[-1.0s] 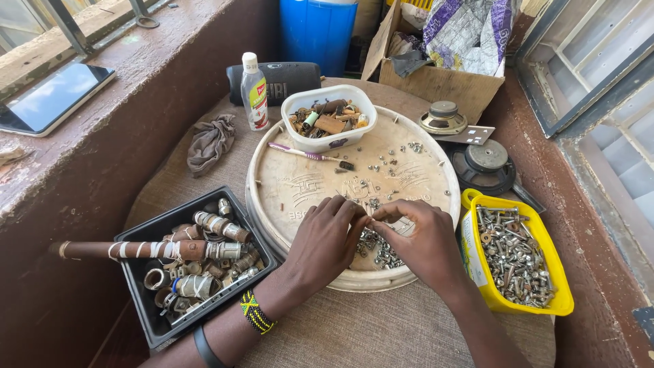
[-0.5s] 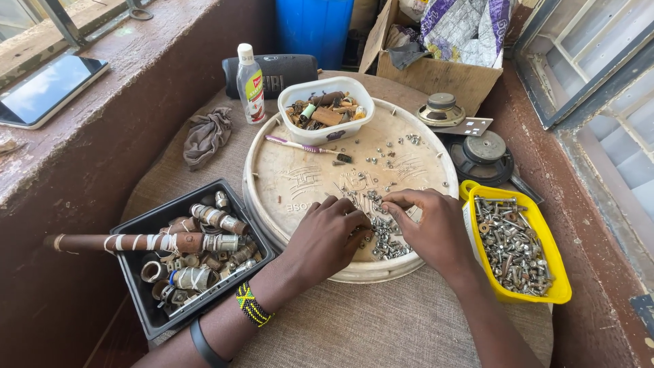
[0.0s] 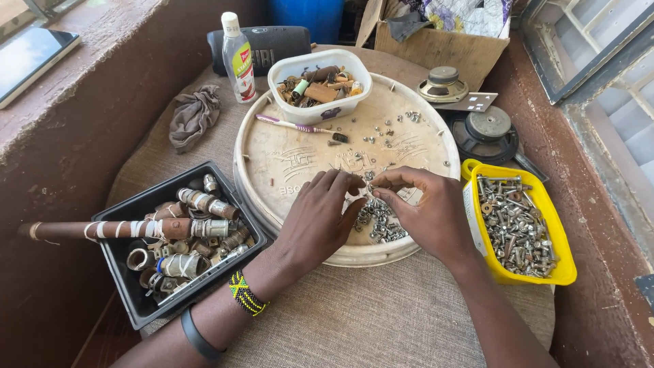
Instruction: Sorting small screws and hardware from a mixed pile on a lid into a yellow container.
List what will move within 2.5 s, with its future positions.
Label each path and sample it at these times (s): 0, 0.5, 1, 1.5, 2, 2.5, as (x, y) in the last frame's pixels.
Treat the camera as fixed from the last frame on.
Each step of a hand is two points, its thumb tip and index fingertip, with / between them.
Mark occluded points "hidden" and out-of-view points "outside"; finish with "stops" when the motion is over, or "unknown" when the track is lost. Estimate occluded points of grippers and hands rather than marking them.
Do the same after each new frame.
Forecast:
left hand: (362, 202)/(362, 187) (361, 194)/(361, 186) stops

